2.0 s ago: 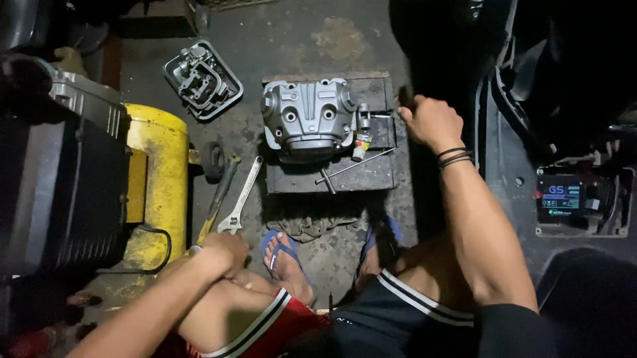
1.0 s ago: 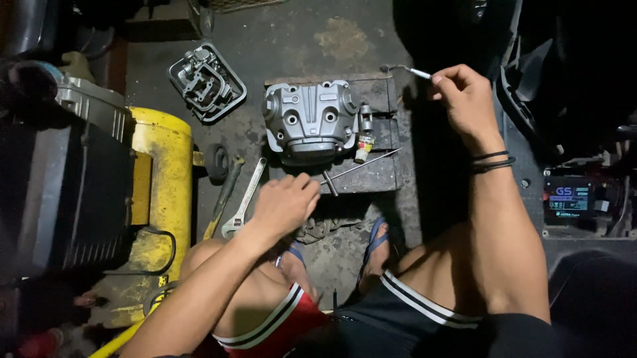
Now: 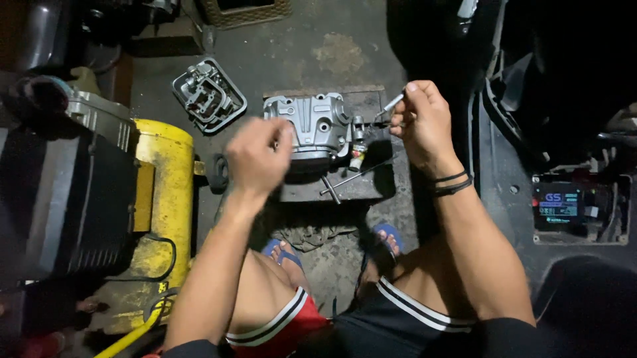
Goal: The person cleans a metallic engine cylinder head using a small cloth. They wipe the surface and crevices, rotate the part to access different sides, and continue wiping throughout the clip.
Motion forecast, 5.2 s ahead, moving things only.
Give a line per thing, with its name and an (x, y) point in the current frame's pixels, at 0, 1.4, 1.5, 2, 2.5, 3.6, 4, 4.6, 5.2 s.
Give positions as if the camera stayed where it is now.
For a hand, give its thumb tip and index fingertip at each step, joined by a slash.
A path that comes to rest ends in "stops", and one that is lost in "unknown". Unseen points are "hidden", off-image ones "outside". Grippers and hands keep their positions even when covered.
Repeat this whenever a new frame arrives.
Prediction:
finned metal engine cylinder head: (311, 129) (313, 125) (310, 120) (324, 99) (360, 121) (318, 139) (320, 149) (316, 149) (312, 139)
small thin silver tool: (392, 103) (361, 105) (363, 94) (392, 61) (426, 44) (376, 68) (364, 80) (373, 67) (366, 87)
left hand: (288, 126)/(288, 128) (278, 108)/(269, 112) (284, 108)/(263, 99) (298, 152)/(264, 105) (338, 165)/(307, 192) (271, 142)/(247, 96) (279, 147)/(262, 100) (271, 156)/(259, 107) (266, 123)/(267, 99)
right hand: (412, 86)/(409, 89) (362, 116)/(367, 107) (364, 107)/(370, 98) (402, 73)/(400, 68) (448, 71)/(427, 55) (391, 78)/(381, 55) (372, 86)/(364, 71) (379, 90)/(369, 70) (366, 95)/(367, 80)

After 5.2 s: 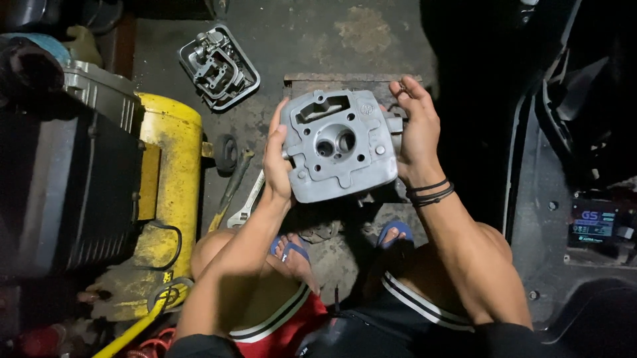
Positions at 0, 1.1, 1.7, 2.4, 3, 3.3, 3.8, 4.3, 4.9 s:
finned metal engine cylinder head: (338, 145) (341, 140) (330, 110) (331, 110) (340, 112) (343, 115) (344, 114) (341, 114) (349, 116)
small thin silver tool: (403, 87) (426, 96) (408, 85) (405, 82) (414, 78) (395, 103) (401, 115) stops
left hand: (288, 125)/(290, 95) (251, 103)/(294, 102) (247, 62)/(294, 65) (292, 87)/(294, 63) (298, 91)/(299, 65) (292, 89)/(292, 73) (334, 167)/(290, 91) (302, 120)/(291, 90) (309, 87)/(293, 65)
right hand: (403, 98)/(405, 79) (425, 112)/(424, 83) (408, 105)/(404, 76) (410, 98)/(406, 75) (410, 101)/(405, 94) (412, 124)/(409, 117) (392, 139)/(401, 109) (388, 133)/(407, 112) (372, 140)/(404, 129)

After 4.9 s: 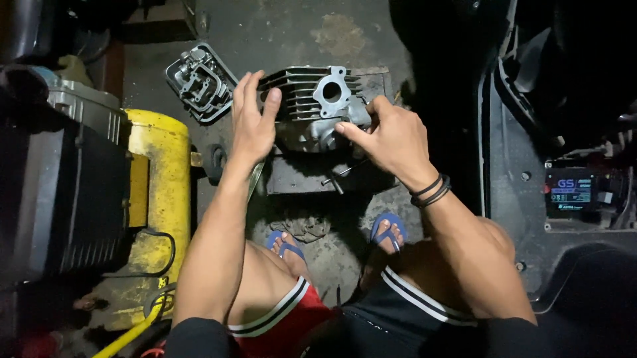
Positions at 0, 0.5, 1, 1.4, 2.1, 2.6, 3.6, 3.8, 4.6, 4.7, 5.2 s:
finned metal engine cylinder head: (315, 109) (313, 110) (313, 111) (303, 99) stops
small yellow and white tube: (361, 147) (361, 147) (355, 149) (397, 112) (356, 135) (345, 115) (346, 107) (366, 95) (357, 94) (355, 94) (321, 117)
small white tube cap: (359, 156) (359, 156) (351, 156) (383, 111) (344, 130) (328, 113) (321, 107) (317, 146) (307, 188) hidden hidden
left hand: (277, 89)/(263, 72) (296, 99)/(272, 65) (295, 110)/(274, 75) (300, 118)/(286, 92) (340, 131)/(346, 111) (329, 124)/(327, 103) (316, 101)/(318, 102) (313, 160)/(314, 142) (298, 193)/(294, 189) (297, 194)/(295, 189) (331, 133)/(320, 106)
right hand: (340, 131)/(370, 119) (364, 107)/(384, 109) (370, 146)/(366, 145) (393, 128)/(404, 107) (355, 138)/(352, 116) (352, 128)/(342, 109) (355, 119)/(352, 103) (371, 107)/(369, 80) (367, 105)/(361, 81) (363, 105)/(358, 80) (333, 131)/(338, 102)

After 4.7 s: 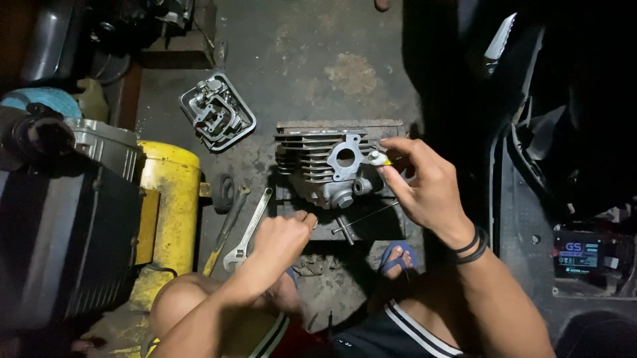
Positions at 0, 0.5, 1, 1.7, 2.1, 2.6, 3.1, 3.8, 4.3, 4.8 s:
finned metal engine cylinder head: (326, 168) (326, 168) (326, 168) (326, 168) (326, 168) (326, 168) (326, 168) (326, 168) (340, 172) (343, 173)
small yellow and white tube: (380, 159) (345, 184) (344, 186) (344, 188) (344, 188) (340, 188) (314, 203) (294, 220) (302, 226) hidden
left hand: (304, 232)/(302, 226) (354, 198)/(344, 170) (346, 190)/(346, 178) (345, 192)/(343, 186) (347, 197)/(342, 190) (345, 198)/(337, 194) (315, 212)/(314, 202) (292, 225)/(282, 205) (334, 150)/(318, 123) (335, 165)/(323, 145)
right hand: (385, 164)/(383, 142) (353, 190)/(361, 163) (357, 191)/(359, 174) (358, 192)/(358, 179) (357, 192)/(357, 178) (353, 192)/(350, 180) (398, 162)/(398, 138) (367, 181)/(363, 155) (364, 189)/(379, 149) (369, 202)/(373, 167)

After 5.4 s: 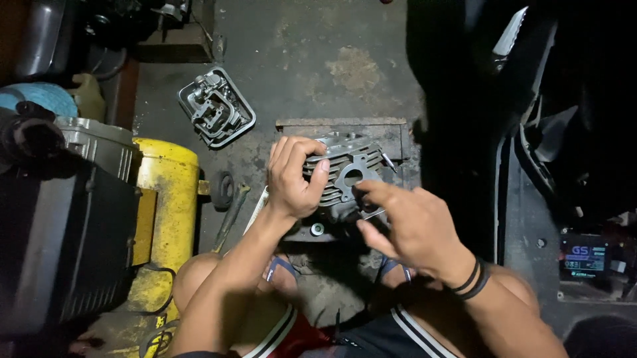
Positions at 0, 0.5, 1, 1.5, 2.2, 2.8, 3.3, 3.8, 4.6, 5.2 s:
right hand: (358, 222)/(366, 198) (323, 226)/(345, 177) (382, 186)/(396, 159) (336, 215)/(341, 166) (318, 217)/(340, 149) (335, 207)/(358, 156) (334, 214)/(357, 152) (357, 211)/(359, 175) (362, 196)/(364, 181) (361, 204)/(357, 177)

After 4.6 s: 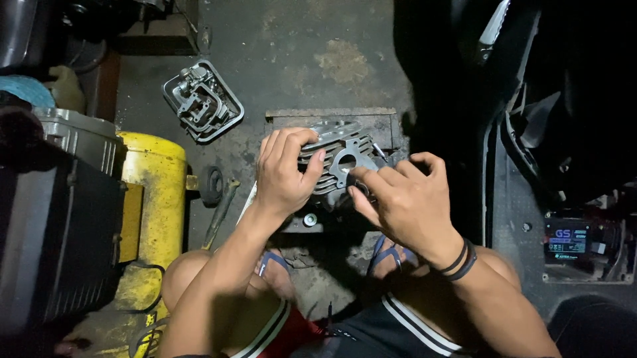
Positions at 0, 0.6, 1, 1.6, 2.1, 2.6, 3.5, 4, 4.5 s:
right hand: (353, 183)/(355, 169) (352, 192)/(347, 166) (350, 194)/(347, 162) (349, 193)/(352, 167) (348, 200)/(342, 169) (354, 204)/(344, 168) (357, 187)/(338, 159) (381, 164)/(340, 153) (348, 206)/(341, 165)

